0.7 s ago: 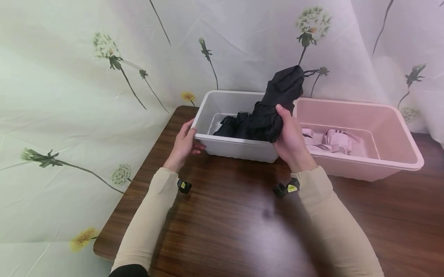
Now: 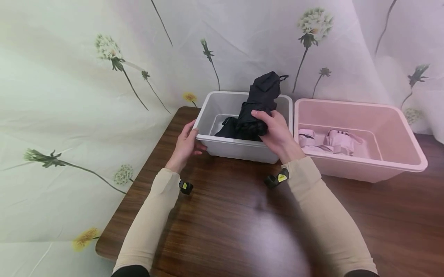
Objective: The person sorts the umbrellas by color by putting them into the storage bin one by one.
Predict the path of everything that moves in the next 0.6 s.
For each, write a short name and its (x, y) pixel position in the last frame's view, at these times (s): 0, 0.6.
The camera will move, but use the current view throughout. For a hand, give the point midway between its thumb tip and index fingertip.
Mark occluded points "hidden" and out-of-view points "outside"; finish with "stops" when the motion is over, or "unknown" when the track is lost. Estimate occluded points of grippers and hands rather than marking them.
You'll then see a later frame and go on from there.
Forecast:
black folded umbrella: (258, 105) (247, 105)

